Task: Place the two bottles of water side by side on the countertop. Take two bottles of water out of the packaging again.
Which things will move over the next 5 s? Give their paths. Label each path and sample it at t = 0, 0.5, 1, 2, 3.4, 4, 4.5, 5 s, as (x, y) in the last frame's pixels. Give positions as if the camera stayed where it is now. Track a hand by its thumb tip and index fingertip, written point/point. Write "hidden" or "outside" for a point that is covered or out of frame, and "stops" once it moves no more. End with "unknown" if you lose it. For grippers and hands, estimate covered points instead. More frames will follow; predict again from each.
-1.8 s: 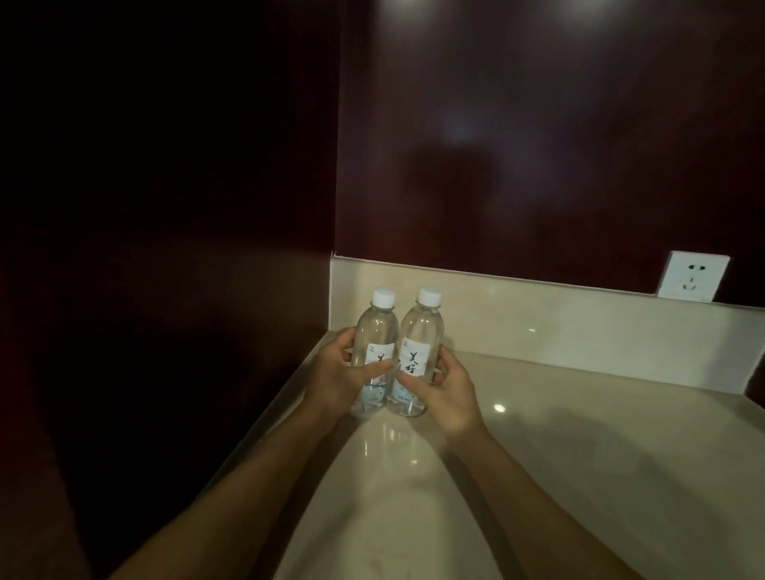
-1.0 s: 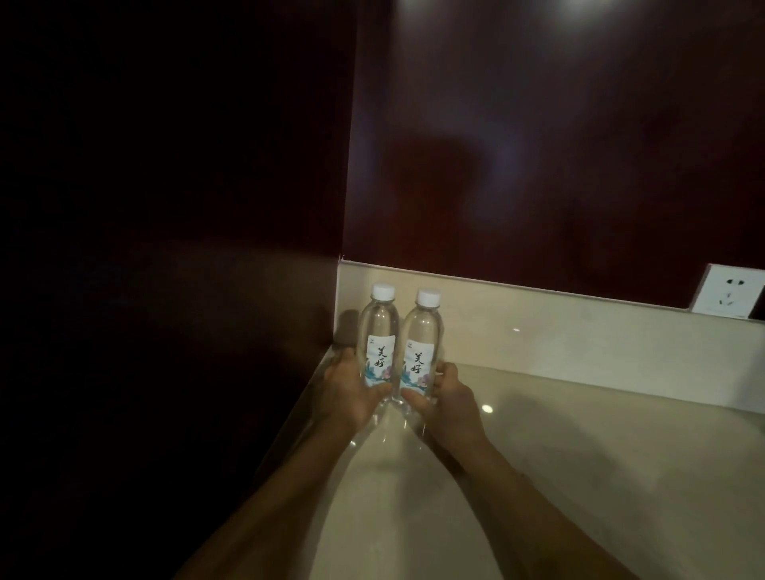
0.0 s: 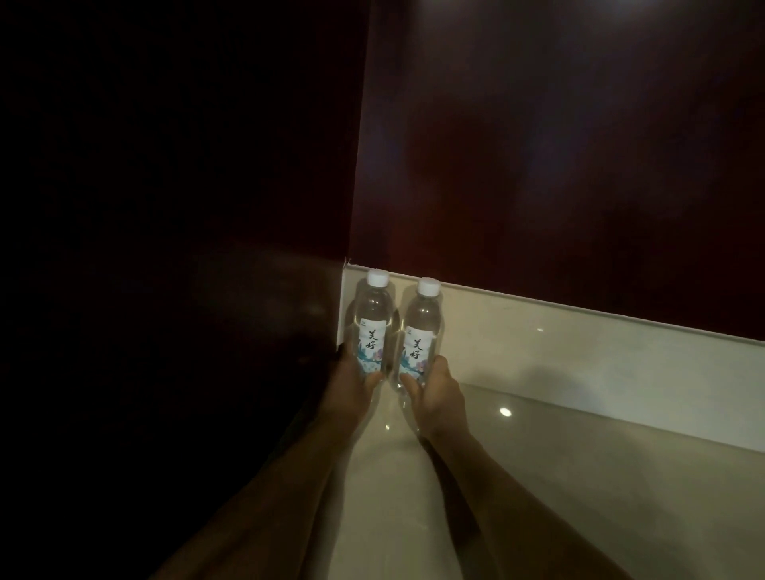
clear water bottle with white cap: (372, 332) (370, 328) (370, 328) (370, 328) outside hidden hidden hidden
clear water bottle with white cap: (420, 341) (417, 337) (417, 336) (417, 334) outside hidden hidden hidden
right hand: (402, 374)/(419, 366) (403, 370)/(421, 359) (398, 376)/(418, 368) (400, 377)/(419, 364) outside unknown

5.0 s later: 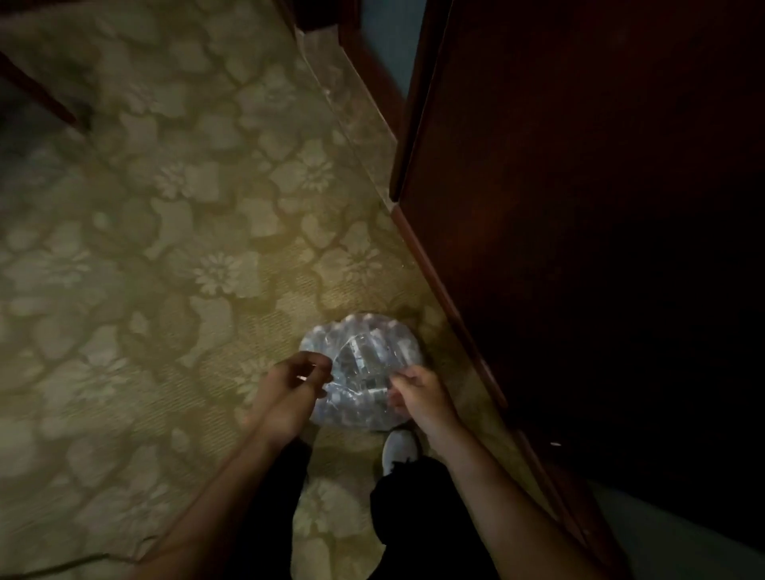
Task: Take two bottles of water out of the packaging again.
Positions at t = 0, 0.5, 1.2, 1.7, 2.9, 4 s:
clear water bottle with white cap: hidden (358, 352) (358, 351) (345, 360) (328, 379) outside
left hand: (326, 362)/(335, 366) (345, 357)/(344, 356) (353, 357)/(349, 350) (353, 345)/(355, 365) (342, 359)/(327, 376) unknown
right hand: (390, 376)/(388, 380) (358, 366)/(372, 358) (359, 359)/(374, 356) (354, 373)/(348, 380) (367, 366)/(368, 373) unknown

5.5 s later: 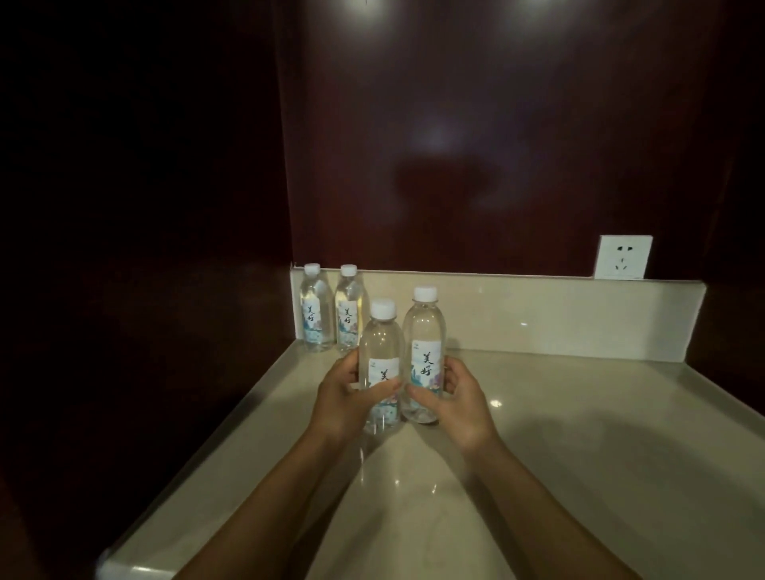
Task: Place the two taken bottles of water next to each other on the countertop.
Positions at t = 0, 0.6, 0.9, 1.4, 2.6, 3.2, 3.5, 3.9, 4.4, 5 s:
clear water bottle with white cap: (381, 365) (381, 340) (384, 338) (387, 327) (387, 314) stops
clear water bottle with white cap: (423, 356) (414, 342) (419, 340) (418, 331) (420, 315) stops
left hand: (394, 389)/(388, 361) (396, 358)/(378, 327) (395, 366)/(371, 333) (396, 354)/(373, 338) (393, 340)/(375, 336) stops
right hand: (409, 394)/(425, 366) (397, 369)/(410, 356) (397, 374)/(419, 353) (403, 366)/(422, 349) (409, 341)/(427, 342) (407, 343)/(425, 339) (411, 344)/(426, 341) (410, 344)/(425, 338) (412, 346)/(427, 341) (405, 345)/(427, 339)

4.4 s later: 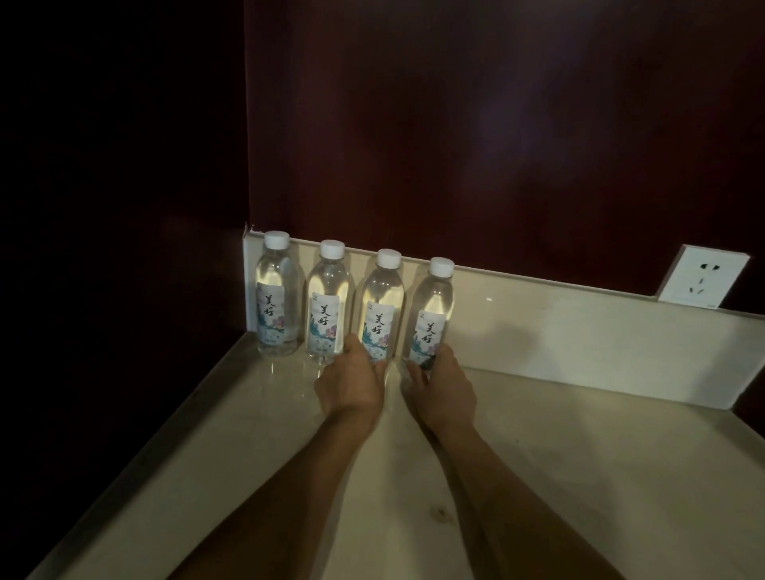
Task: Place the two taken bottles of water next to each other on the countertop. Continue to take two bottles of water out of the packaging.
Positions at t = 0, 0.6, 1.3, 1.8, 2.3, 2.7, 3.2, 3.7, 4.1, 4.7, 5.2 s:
left hand: (383, 354)/(357, 345) (388, 354)/(359, 348) (367, 375)/(363, 389) unknown
right hand: (410, 361)/(429, 354) (401, 360)/(430, 352) (397, 374)/(402, 371) outside unknown

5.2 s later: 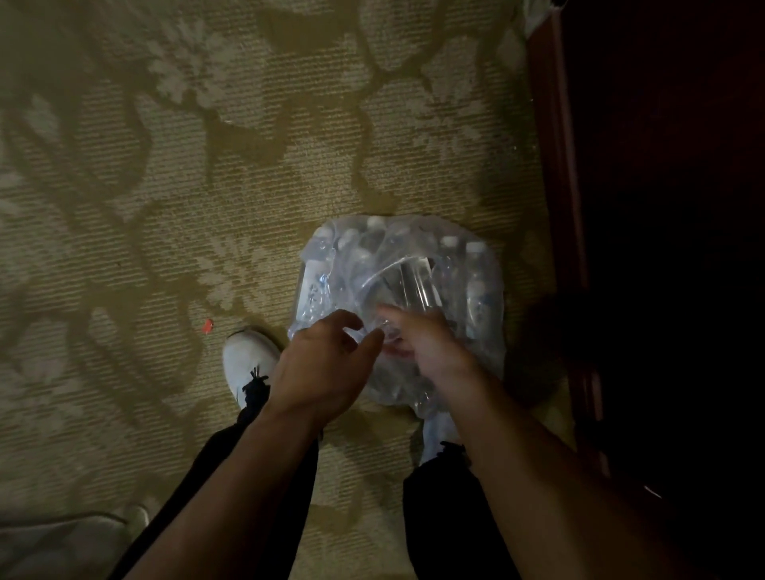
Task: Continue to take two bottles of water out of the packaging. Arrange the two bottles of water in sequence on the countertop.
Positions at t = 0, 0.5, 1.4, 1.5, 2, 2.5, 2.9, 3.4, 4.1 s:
clear water bottle with white cap: (377, 301) (364, 345) (337, 403) (348, 432) hidden hidden hidden hidden hidden
clear water bottle with white cap: hidden hidden (410, 321) (433, 349) hidden hidden hidden hidden hidden
left hand: (383, 325)/(370, 322) (392, 311)/(380, 333) (356, 358)/(360, 379) (365, 388)/(371, 414) unknown
right hand: (371, 304)/(382, 316) (366, 412)/(359, 375) (415, 305)/(414, 318) (434, 341)/(426, 348) unknown

